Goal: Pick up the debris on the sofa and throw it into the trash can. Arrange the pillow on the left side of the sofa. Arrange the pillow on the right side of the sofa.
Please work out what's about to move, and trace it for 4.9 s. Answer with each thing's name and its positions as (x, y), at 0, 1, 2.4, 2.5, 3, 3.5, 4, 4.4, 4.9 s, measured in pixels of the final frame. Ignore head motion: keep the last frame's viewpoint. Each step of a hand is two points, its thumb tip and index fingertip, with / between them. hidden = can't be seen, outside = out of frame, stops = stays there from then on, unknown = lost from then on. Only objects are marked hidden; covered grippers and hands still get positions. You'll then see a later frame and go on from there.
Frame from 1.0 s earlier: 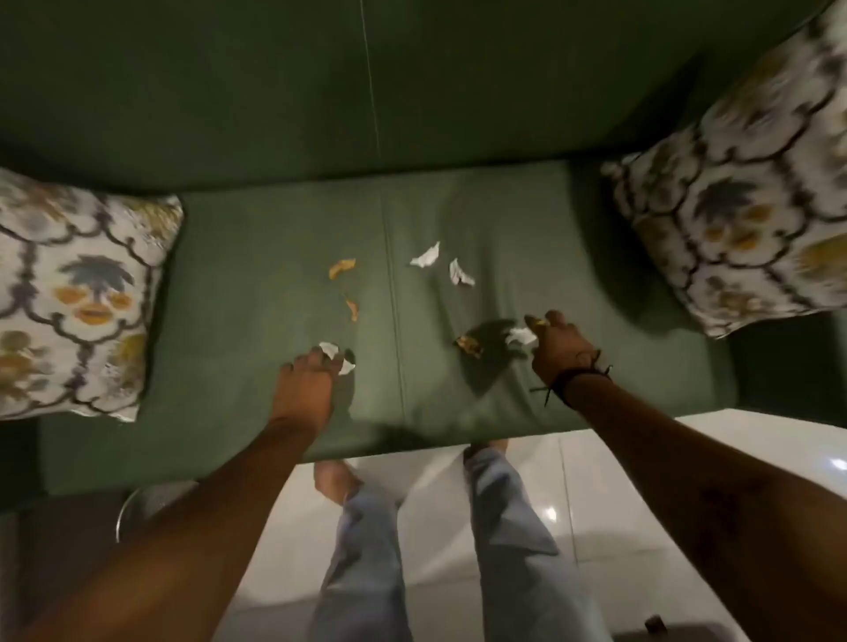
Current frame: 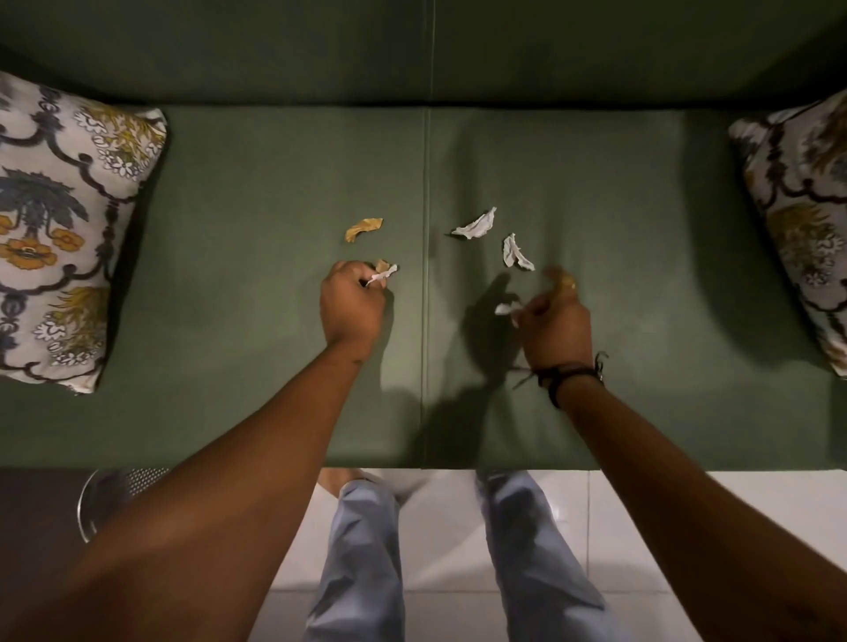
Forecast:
floral pillow: (56, 232) (56, 232) (56, 232) (56, 232) (56, 232) outside (13, 24) outside outside
floral pillow: (807, 218) (807, 218) (807, 218) (807, 218) (807, 218) (807, 218) (807, 218) (807, 218) outside
white paper scrap: (383, 275) (91, 557) hidden hidden hidden hidden hidden hidden hidden
orange peel scrap: (363, 228) hidden (99, 515) (72, 532) hidden hidden hidden hidden hidden
left hand: (377, 284)/(378, 284) (112, 550)/(102, 553) (112, 515)/(122, 518) (88, 533)/(98, 533) outside outside outside (309, 185)/(254, 157) outside
right hand: (521, 314)/(539, 278) (119, 522)/(129, 515) (166, 493)/(163, 491) (120, 523)/(116, 516) outside/(5, 179) outside (123, 110)/(180, 22) (437, 201)/(546, 169) outside

